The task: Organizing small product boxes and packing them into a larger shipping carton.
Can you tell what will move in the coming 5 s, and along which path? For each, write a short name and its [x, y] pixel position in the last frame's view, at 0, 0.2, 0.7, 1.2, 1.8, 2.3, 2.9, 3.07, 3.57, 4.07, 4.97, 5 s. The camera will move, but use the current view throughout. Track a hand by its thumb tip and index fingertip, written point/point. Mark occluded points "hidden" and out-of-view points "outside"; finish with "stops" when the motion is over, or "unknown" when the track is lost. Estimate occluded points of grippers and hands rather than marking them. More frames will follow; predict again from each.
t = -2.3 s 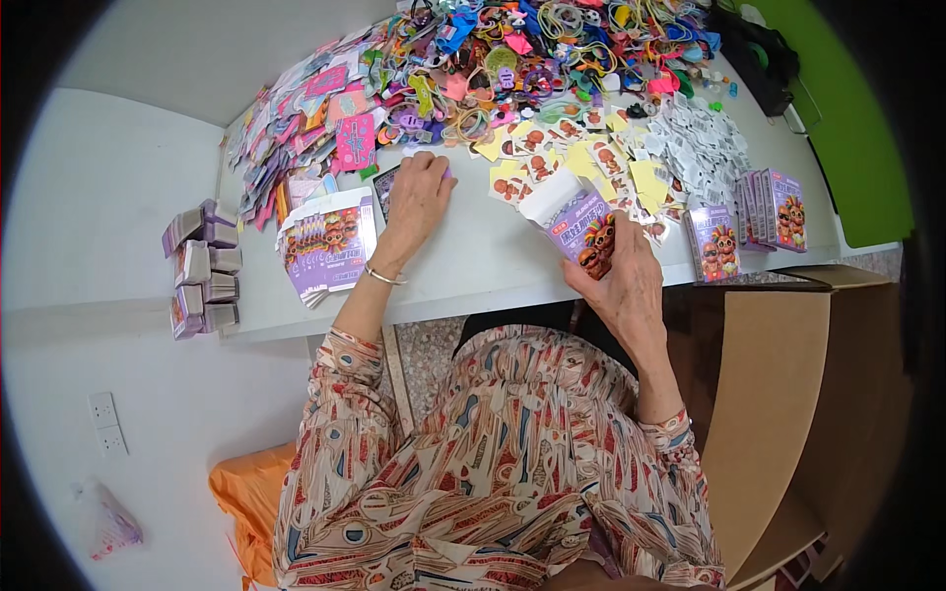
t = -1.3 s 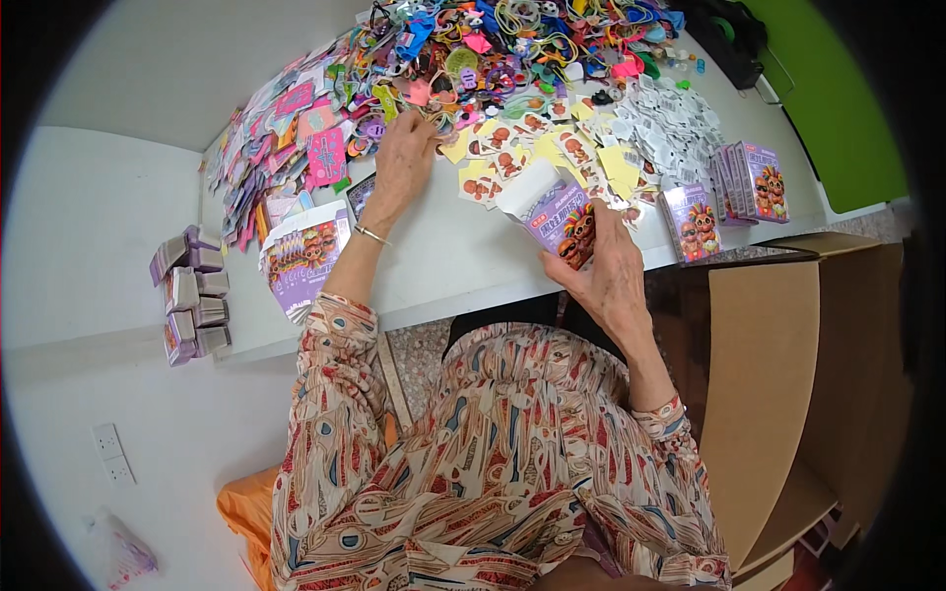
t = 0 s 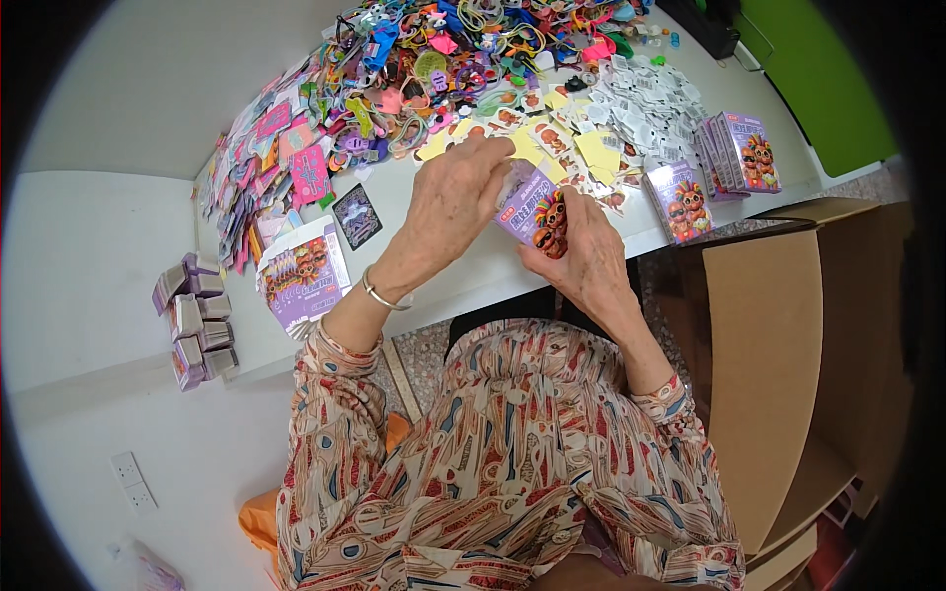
purple cartoon product box: [535, 211] [543, 215] [545, 212] [544, 222] [557, 204] [557, 219] [552, 218] [554, 223] [549, 232] stops
left hand: [504, 170]/[512, 157] [516, 189]/[520, 178] [528, 203]/[525, 174] [531, 217]/[535, 185] [528, 219]/[495, 167] [542, 224]/[540, 192] [536, 227]/[540, 197] [529, 224]/[535, 203] [535, 215]/[540, 204] [529, 216]/[522, 181] [517, 232]/[525, 202] [519, 234]/[527, 205]
right hand: [531, 250]/[568, 188] [535, 247]/[570, 187] [535, 244]/[572, 181] [522, 252]/[553, 167] [530, 223]/[577, 149] [544, 239]/[567, 181] [536, 245]/[570, 169] [540, 249]/[570, 170] [539, 257]/[566, 174] [530, 255]/[570, 177] [538, 258]/[562, 181] [539, 257]/[565, 181]

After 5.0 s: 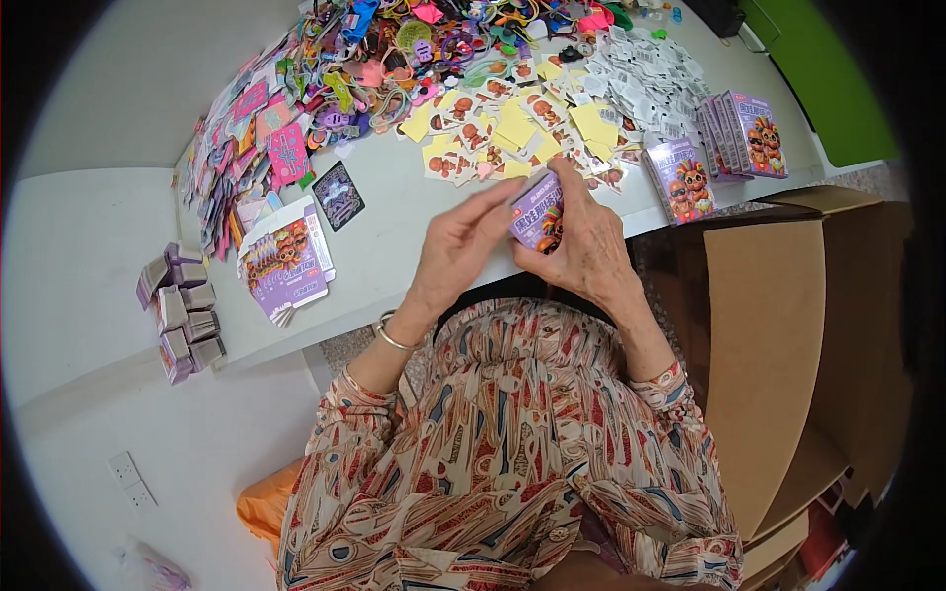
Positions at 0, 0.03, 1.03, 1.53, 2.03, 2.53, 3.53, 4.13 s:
purple cartoon product box: [538, 213] [538, 213] [522, 224] [525, 227] [530, 217] [553, 210] [687, 181] [687, 181]
left hand: [506, 213]/[514, 181] [508, 216]/[517, 184] [496, 207]/[503, 188] [498, 221]/[507, 204] [500, 218]/[494, 181] [523, 221]/[524, 187] [321, 236]/[287, 213] [284, 229]/[258, 228]
right hand: [528, 240]/[555, 159] [529, 239]/[558, 158] [518, 253]/[542, 171] [518, 255]/[542, 171] [519, 237]/[542, 163] [538, 233]/[582, 160] [549, 217]/[569, 165] [476, 248]/[476, 197]

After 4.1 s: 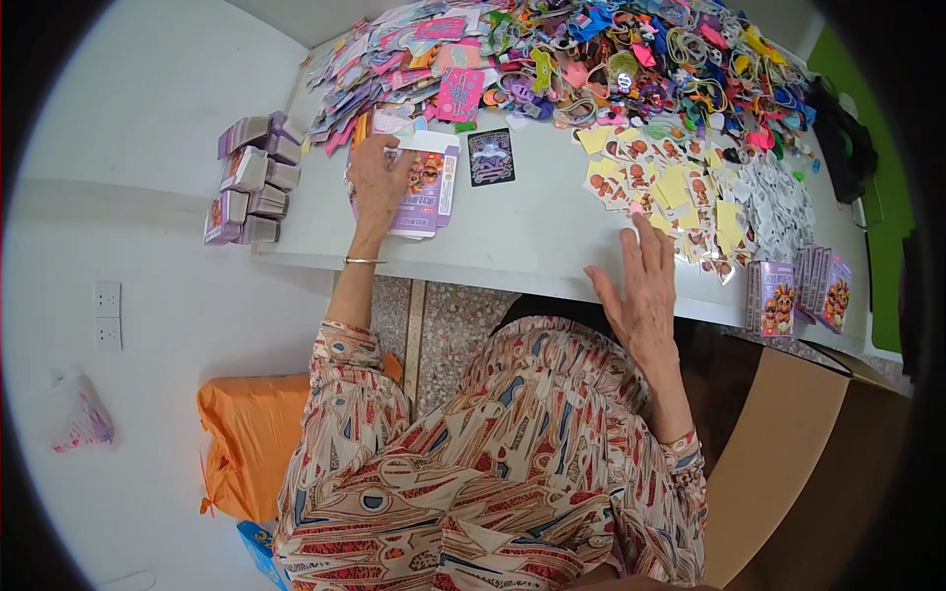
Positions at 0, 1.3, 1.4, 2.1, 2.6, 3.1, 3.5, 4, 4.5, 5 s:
purple cartoon product box: [420, 182] [551, 189] [554, 184] [584, 223] [593, 236] [611, 243] [622, 258] [626, 258] [623, 264] [615, 268]
flat purple box blank: hidden [507, 233] [533, 242] stops
left hand: [416, 159]/[390, 143] [516, 184]/[515, 153] [487, 164]/[474, 137] [574, 206]/[582, 164] [577, 208]/[576, 164] [575, 227]/[583, 196] [574, 255]/[619, 171] [594, 258]/[629, 209] [593, 217]/[599, 214] [580, 222]/[590, 208]
right hand: [600, 269]/[627, 228] [518, 240]/[557, 181] [522, 238]/[578, 178] [550, 281]/[587, 190] [566, 256]/[561, 238] [587, 258]/[582, 232] [592, 279]/[586, 243] [593, 275]/[589, 244] [592, 286]/[587, 250] [589, 295]/[581, 258]

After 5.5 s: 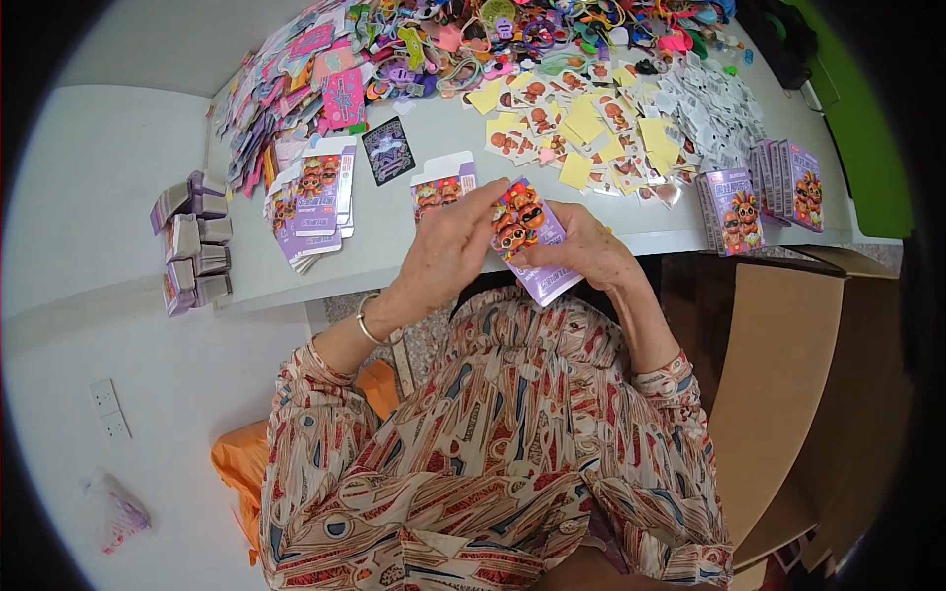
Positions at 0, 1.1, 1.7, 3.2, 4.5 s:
purple cartoon product box: [531, 238] [598, 201] [586, 199] [558, 195] [608, 193]
black trading card: [389, 151] [389, 151] [391, 151] [539, 178] hidden
left hand: [488, 220]/[501, 188] [504, 149]/[492, 125] [403, 169]/[381, 129] [415, 115]/[395, 101] [610, 158]/[611, 146]
right hand: [519, 260]/[506, 227] [590, 236]/[621, 179] [579, 230]/[611, 173] [562, 234]/[591, 186] [600, 228]/[640, 186]

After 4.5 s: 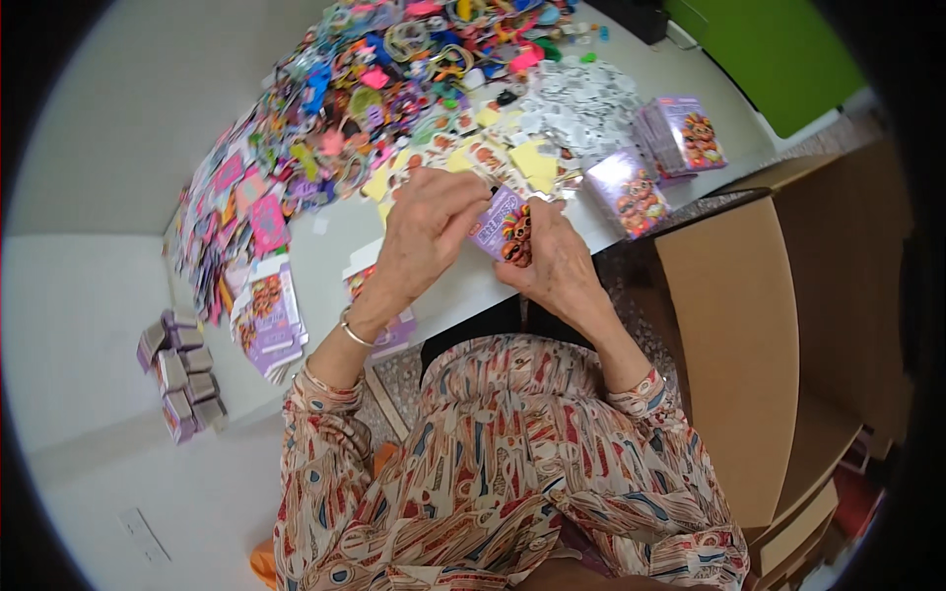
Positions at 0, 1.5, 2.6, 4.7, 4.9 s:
purple cartoon product box: [506, 229] [547, 231] [519, 225] [501, 211] [503, 210]
small round purple trinket: [372, 115] [372, 115] [372, 115] [478, 181] hidden
left hand: [483, 201]/[481, 190] [512, 83]/[514, 79] [477, 201]/[490, 184] [464, 160]/[462, 154] [473, 183]/[475, 172]
right hand: [510, 263]/[533, 210] [543, 267]/[578, 222] [518, 255]/[541, 210] [501, 246]/[532, 202] [501, 247]/[532, 202]

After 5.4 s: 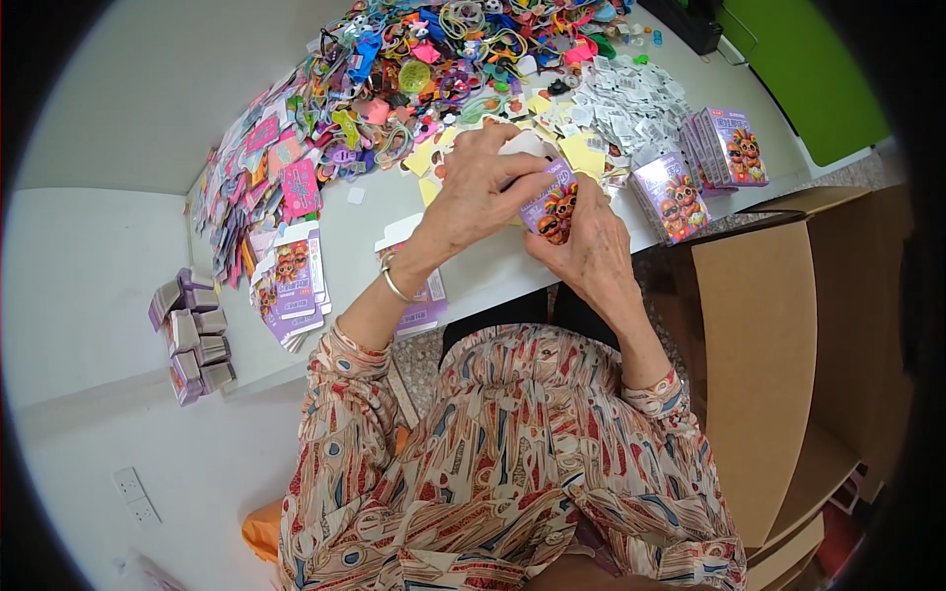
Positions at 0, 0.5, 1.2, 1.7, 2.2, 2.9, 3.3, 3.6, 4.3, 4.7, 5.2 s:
purple cartoon product box: [551, 204] [558, 196] [549, 209] [549, 210] [544, 229] [535, 236] [533, 237] [533, 239] [538, 231] [544, 232] [674, 179]
left hand: [541, 187]/[542, 169] [530, 203]/[519, 158] [532, 209]/[531, 187] [536, 220]/[521, 162] [534, 199]/[535, 175] [519, 208]/[532, 194] [517, 208]/[526, 194] [514, 216]/[519, 194] [512, 235]/[509, 212] [519, 234]/[518, 205] [441, 233]/[423, 198]
right hand: [540, 233]/[572, 193] [534, 225]/[589, 168] [528, 251]/[569, 154] [533, 242]/[563, 156] [543, 263]/[555, 178] [536, 267]/[551, 181] [535, 274]/[547, 188] [531, 275]/[544, 190] [530, 268]/[550, 181] [541, 265]/[562, 180] [660, 192]/[693, 146]

